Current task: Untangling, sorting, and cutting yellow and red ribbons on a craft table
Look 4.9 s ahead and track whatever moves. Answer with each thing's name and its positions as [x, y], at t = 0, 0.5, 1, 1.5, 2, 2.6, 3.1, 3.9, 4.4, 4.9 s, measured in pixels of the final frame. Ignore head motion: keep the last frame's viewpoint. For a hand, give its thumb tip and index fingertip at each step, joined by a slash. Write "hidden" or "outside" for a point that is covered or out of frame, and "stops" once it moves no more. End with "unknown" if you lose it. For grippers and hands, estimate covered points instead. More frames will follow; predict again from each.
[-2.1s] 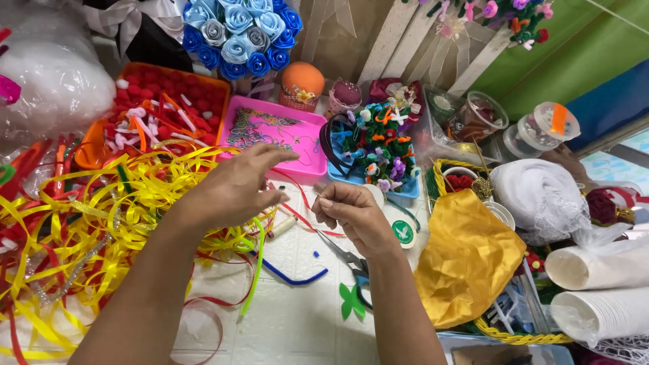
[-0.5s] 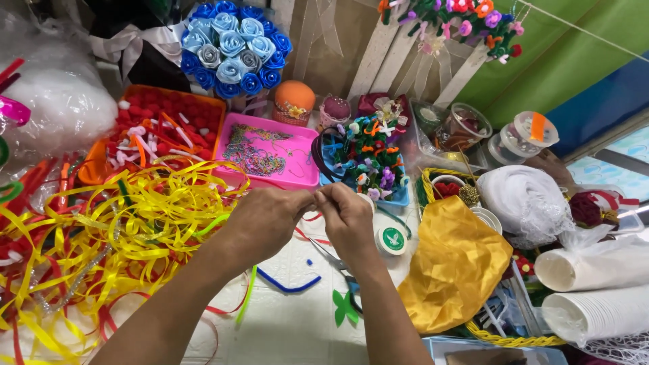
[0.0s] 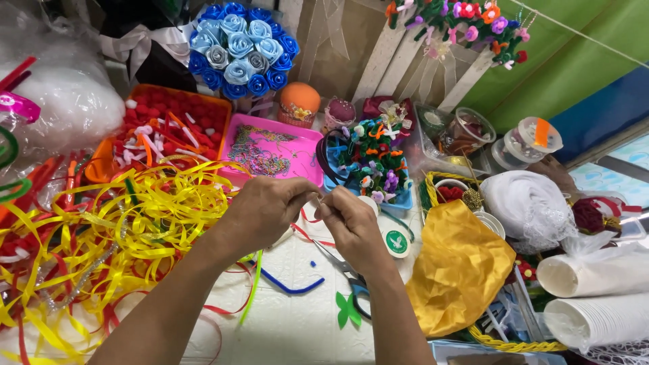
sewing needle with thread: [319, 197] [319, 192] [317, 188] [317, 190] [318, 189] [318, 188] [320, 189] [321, 190] [315, 186] [309, 183]
left hand: [311, 192]/[314, 196] [308, 191]/[316, 200] [308, 190]/[315, 197] [307, 192]/[313, 201] [307, 192]/[314, 201] [310, 192]/[317, 193] [314, 192]/[317, 190] [312, 190]/[307, 200] [311, 192]/[308, 196] [289, 165]/[292, 170]
right hand: [323, 202]/[319, 217] [321, 196]/[322, 205] [326, 183]/[322, 198] [320, 197]/[327, 198] [329, 186]/[323, 194] [329, 188]/[324, 192] [329, 188]/[326, 192] [321, 195]/[312, 201] [318, 204]/[312, 211] [328, 204]/[321, 209]

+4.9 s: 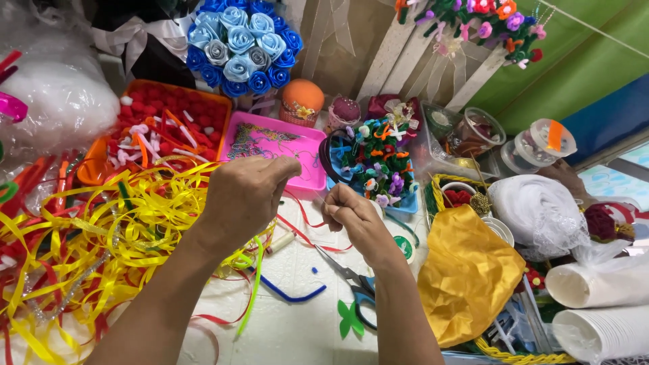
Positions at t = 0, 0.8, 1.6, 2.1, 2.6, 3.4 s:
left hand: [291, 170]/[295, 175] [288, 187]/[292, 187] [294, 181]/[298, 187] [302, 190]/[304, 196] [302, 188]/[302, 195] [282, 170]/[288, 173]
right hand: [331, 209]/[325, 215] [375, 186]/[374, 155] [333, 201]/[320, 210] [336, 202]/[326, 170] [319, 203]/[306, 210] [336, 212]/[327, 221]

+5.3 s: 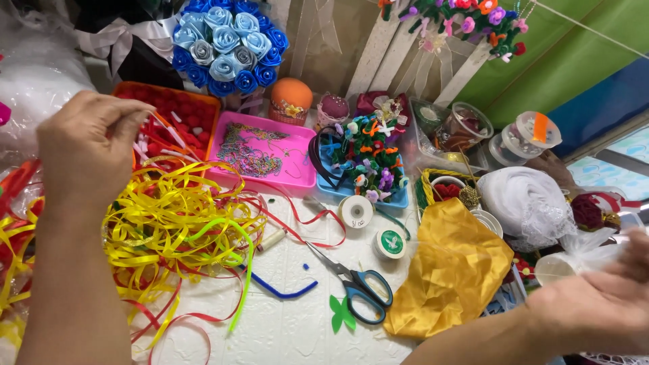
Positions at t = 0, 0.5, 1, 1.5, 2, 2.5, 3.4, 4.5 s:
tangle of yellow and red ribbons: [137, 231] [137, 231] [137, 231] [137, 231] [137, 231] [137, 231] [137, 231] [114, 249]
small spool of cream thread: [272, 239] hidden hidden hidden hidden hidden [327, 223] [318, 228]
sewing needle with thread: [154, 112] [232, 148] [293, 178] [343, 201] hidden hidden [602, 241] hidden
left hand: [146, 110]/[147, 102] [311, 200]/[318, 194] [332, 216]/[341, 218] [340, 215]/[341, 217] [312, 201]/[324, 180] [272, 225]/[282, 225] [322, 230]/[333, 211] [221, 202]/[227, 181]
right hand: outside [404, 183]/[409, 158] [338, 200]/[330, 209] [369, 183]/[368, 193] [500, 186]/[499, 196] [581, 236]/[584, 231] [578, 248]/[569, 243] [332, 176]/[326, 176]

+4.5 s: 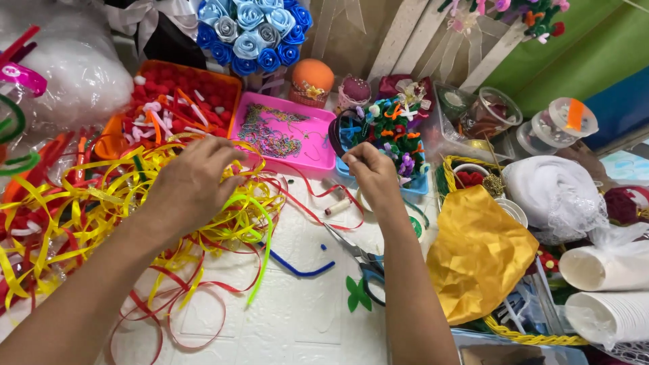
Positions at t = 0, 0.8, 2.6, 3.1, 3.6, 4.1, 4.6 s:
neon green pipe cleaner: [270, 229] [245, 215] [204, 256] [147, 230] [101, 209] [198, 183] [138, 152]
tangle of yellow and red ribbons: [137, 218] [123, 212] [147, 217] [151, 219] [164, 218] [166, 227] [158, 224]
left hand: [239, 179]/[245, 158] [201, 205]/[208, 180] [120, 325]/[184, 287] unknown
right hand: [350, 158]/[343, 158] [324, 172]/[318, 171] [225, 219]/[226, 205] [237, 207]/[234, 186] [286, 207]/[276, 191] [228, 215]/[211, 172] [237, 204]/[241, 224]

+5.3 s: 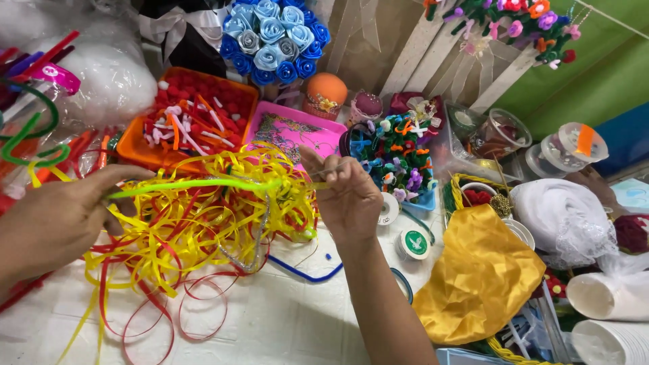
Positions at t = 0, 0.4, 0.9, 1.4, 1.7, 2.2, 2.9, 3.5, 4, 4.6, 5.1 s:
blue and black scissors: [399, 282] [399, 282] [399, 282] [399, 282] [399, 282] [399, 282] [399, 282] [399, 282] [399, 282] [372, 267] [374, 269]
neon green pipe cleaner: [198, 184] [188, 198] [201, 189] [152, 236] [192, 201] [211, 173] [206, 169] [205, 170] [214, 179] [223, 177] [213, 171]
tangle of yellow and red ribbons: [193, 223] [184, 221] [185, 215] [183, 209] stops
left hand: [90, 210]/[151, 179] [83, 176]/[110, 192] [106, 156]/[131, 152] [263, 232]/[260, 210] [275, 219]/[271, 212] [265, 188]/[273, 193] [262, 185]/[264, 192] [269, 183]/[275, 185] [290, 223]/[292, 220] [288, 217]/[287, 218] [281, 208]/[281, 209]
right hand: [348, 166]/[341, 180] [296, 191]/[304, 209] [293, 188]/[310, 208] [319, 182]/[322, 203] [332, 174]/[331, 197] [344, 169]/[344, 191] [311, 178]/[317, 201] [353, 167]/[334, 192] [362, 209]/[377, 236] [384, 296]/[393, 294] [397, 295]/[398, 269]

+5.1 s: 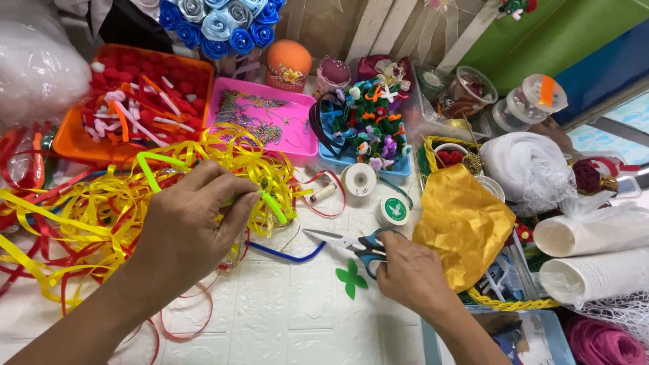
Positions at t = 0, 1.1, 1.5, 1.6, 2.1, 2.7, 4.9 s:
blue and black scissors: [360, 246] [348, 234] [348, 232] [351, 233] [355, 251] hidden hidden
neon green pipe cleaner: [170, 161] [183, 168] [183, 166] [184, 167] [154, 160] [184, 175] [19, 167]
left hand: [254, 193]/[254, 194] [284, 184]/[275, 194] [285, 185]/[273, 194] [285, 185]/[274, 193] [261, 168]/[253, 177] [305, 217]/[298, 219] outside
right hand: [382, 263]/[381, 237] [358, 263]/[383, 249] [357, 259]/[381, 253] [360, 260]/[384, 256] [360, 270]/[379, 267] [316, 242]/[305, 221] [262, 209]/[256, 186]

